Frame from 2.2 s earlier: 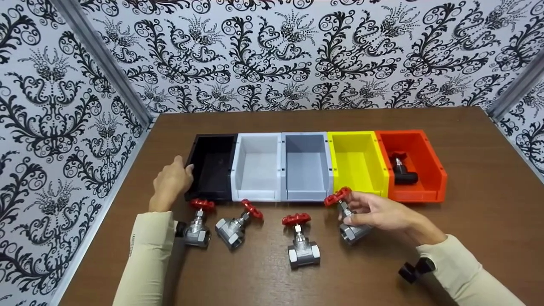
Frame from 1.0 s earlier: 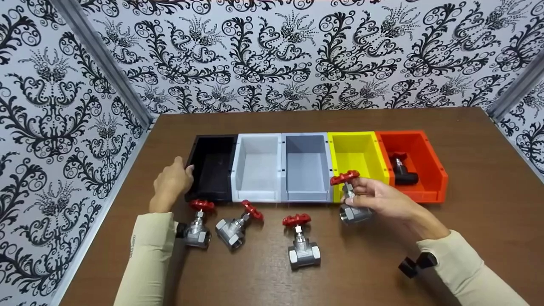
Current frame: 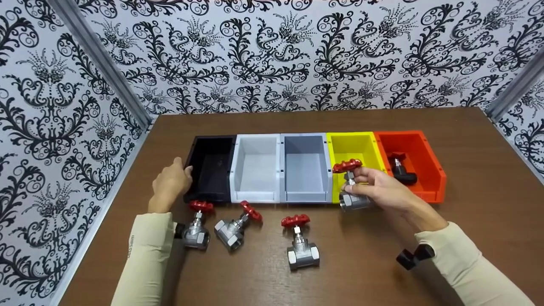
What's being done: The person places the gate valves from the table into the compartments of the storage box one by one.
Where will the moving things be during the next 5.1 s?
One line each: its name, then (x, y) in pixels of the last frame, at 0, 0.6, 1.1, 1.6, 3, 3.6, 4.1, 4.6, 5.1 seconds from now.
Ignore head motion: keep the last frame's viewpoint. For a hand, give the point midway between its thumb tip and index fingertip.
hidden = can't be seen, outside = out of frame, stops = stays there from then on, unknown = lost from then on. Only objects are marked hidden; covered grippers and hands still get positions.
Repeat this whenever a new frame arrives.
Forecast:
silver gate valve with red handwheel: (352, 187) (354, 179) (356, 176) (357, 174) (353, 167) stops
right hand: (348, 183) (349, 176) (350, 174) (352, 171) (350, 164) stops

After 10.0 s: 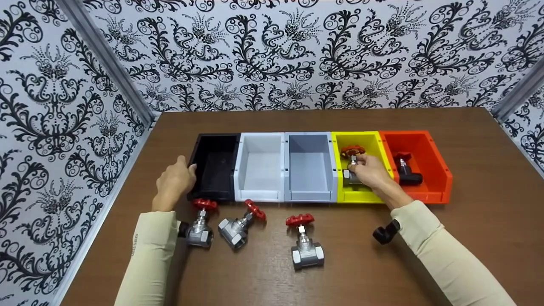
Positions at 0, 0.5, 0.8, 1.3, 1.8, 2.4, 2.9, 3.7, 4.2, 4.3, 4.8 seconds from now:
right hand: (354, 163) (355, 163) (354, 163) (354, 160) (348, 161) (343, 172) (335, 186) (328, 204) (322, 218) (321, 220) (316, 227)

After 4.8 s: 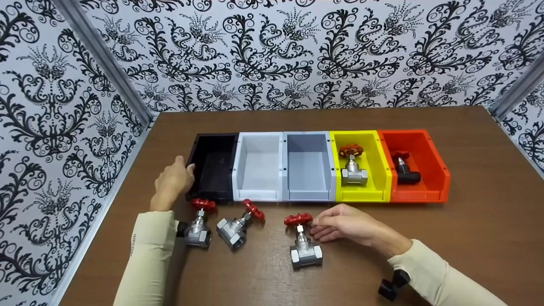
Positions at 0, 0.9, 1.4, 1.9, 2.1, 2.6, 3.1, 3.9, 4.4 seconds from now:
silver gate valve with red handwheel: (303, 242) (303, 242) (303, 242) (305, 243) (306, 243) (310, 237) (310, 235) stops
right hand: (315, 227) (302, 236) (301, 237) (303, 239) (303, 240) (304, 236) stops

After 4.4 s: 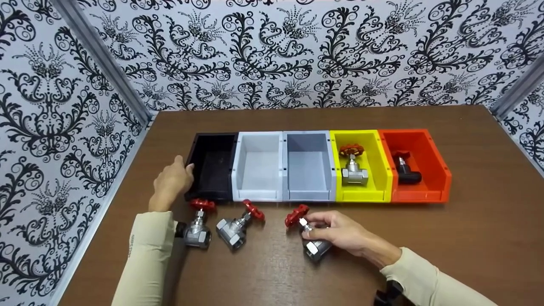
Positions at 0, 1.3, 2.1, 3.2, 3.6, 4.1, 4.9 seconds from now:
silver gate valve with red handwheel: (310, 233) (310, 220) (309, 211) (308, 188) (307, 178) (306, 172) (304, 164)
right hand: (303, 232) (303, 218) (303, 209) (303, 185) (303, 175) (304, 167) (304, 161)

